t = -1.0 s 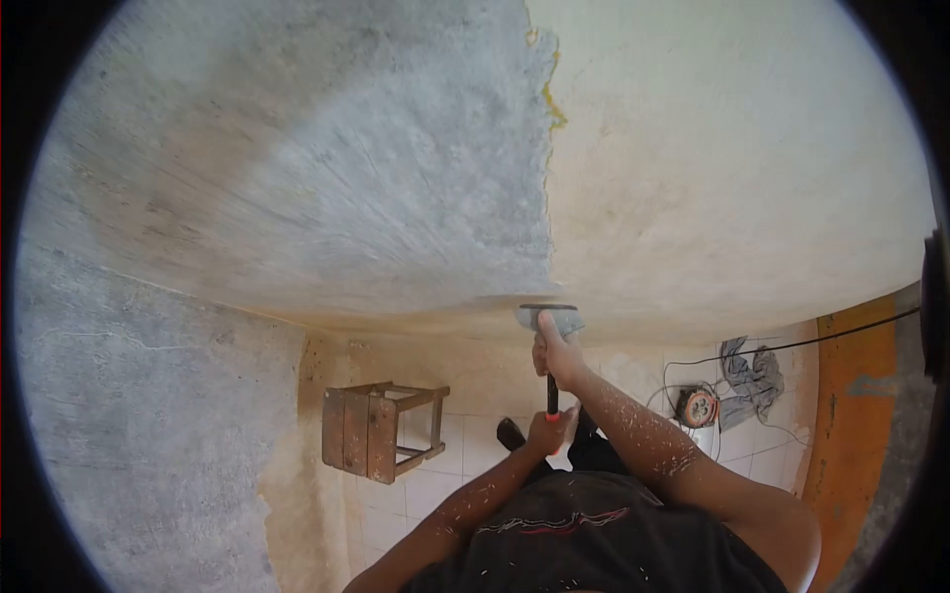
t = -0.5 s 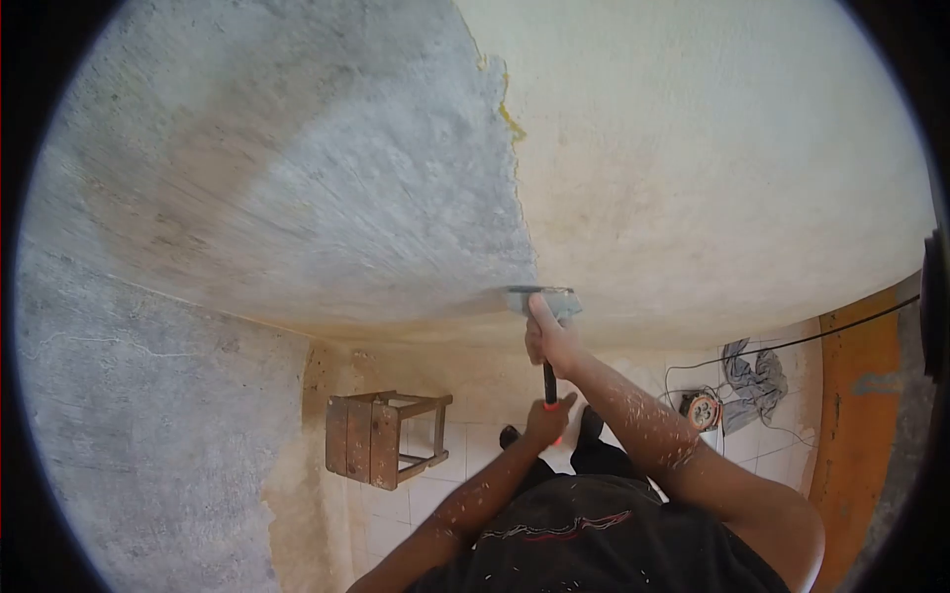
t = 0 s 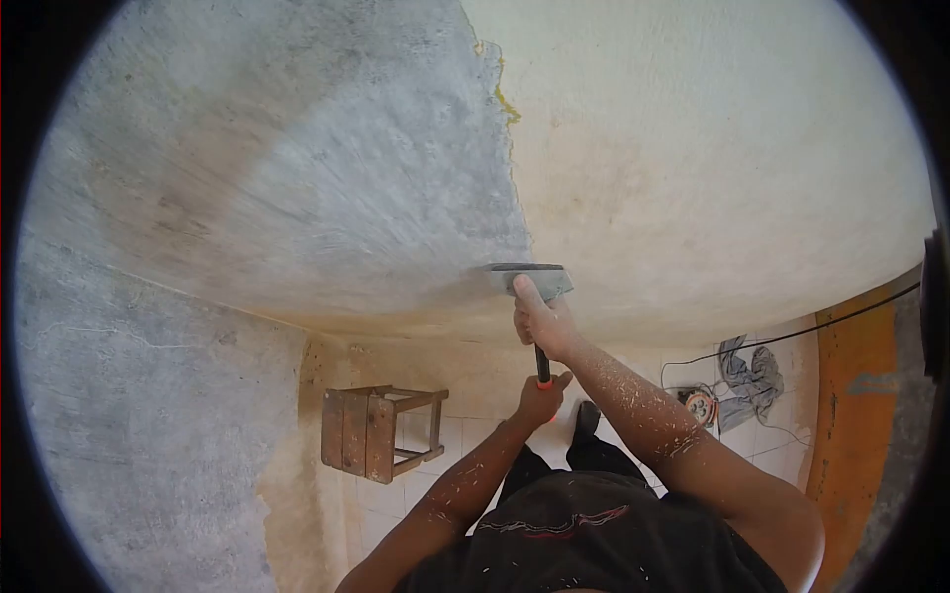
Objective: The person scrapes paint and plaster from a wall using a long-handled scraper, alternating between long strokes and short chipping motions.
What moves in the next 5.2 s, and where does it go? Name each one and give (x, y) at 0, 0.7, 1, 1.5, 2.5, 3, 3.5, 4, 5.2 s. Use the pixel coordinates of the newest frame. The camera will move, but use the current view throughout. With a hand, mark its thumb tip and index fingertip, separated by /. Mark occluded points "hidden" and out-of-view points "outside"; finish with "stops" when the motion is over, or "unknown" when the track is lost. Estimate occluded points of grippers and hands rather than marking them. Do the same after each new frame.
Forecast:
long-handled scraper with black and orange handle: (539, 341) (545, 369) (542, 360) (550, 374) (578, 384) (570, 383) (570, 354) (562, 358) (541, 353)
left hand: (567, 376)/(555, 398) (562, 407)/(555, 423) (562, 399)/(551, 420) (568, 411)/(555, 424) (598, 415)/(589, 439) (583, 416)/(577, 437) (584, 389)/(576, 411) (542, 424)/(557, 428) (519, 417)/(531, 426)

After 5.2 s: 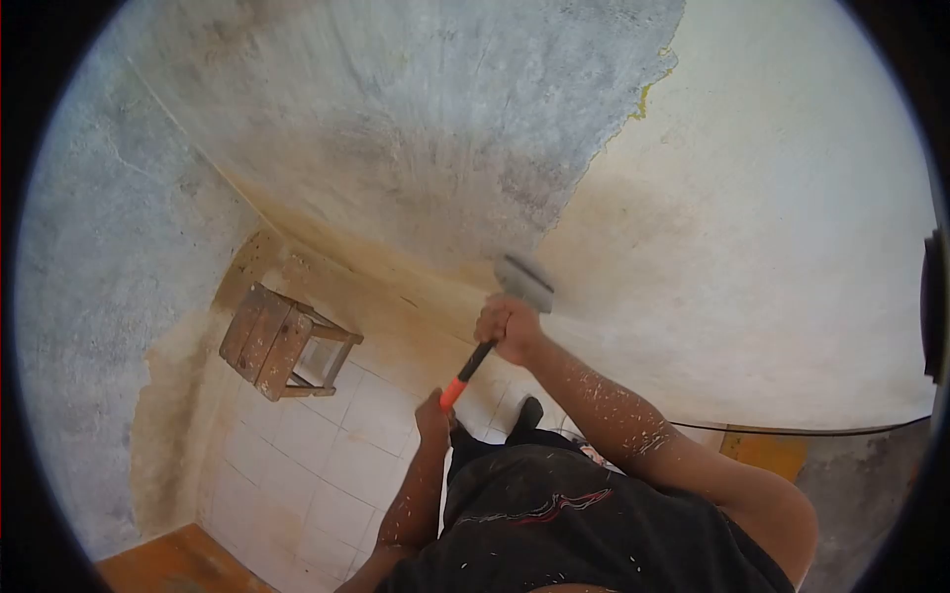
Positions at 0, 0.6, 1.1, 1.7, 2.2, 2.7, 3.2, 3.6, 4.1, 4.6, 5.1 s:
long-handled scraper with black and orange handle: (491, 338) (490, 332) (485, 343) (468, 337) (472, 316) (476, 318) (468, 330) (470, 327) (479, 319) (471, 326) (466, 317)
left hand: (437, 389)/(445, 404) (429, 381)/(437, 393) (433, 390)/(442, 405) (421, 391)/(417, 382) (434, 363)/(420, 369) (447, 364)/(427, 370) (442, 375)/(421, 380) (441, 377)/(424, 384) (449, 365)/(429, 373) (438, 374)/(417, 380) (400, 354)/(392, 360)
right hand: (494, 297)/(512, 319) (503, 292)/(521, 309) (496, 304)/(509, 319) (479, 294)/(493, 310) (489, 281)/(501, 298) (530, 288)/(492, 290) (520, 295)/(483, 312) (528, 286)/(489, 304) (537, 276)/(498, 295) (526, 289)/(489, 304) (542, 296)/(503, 300)

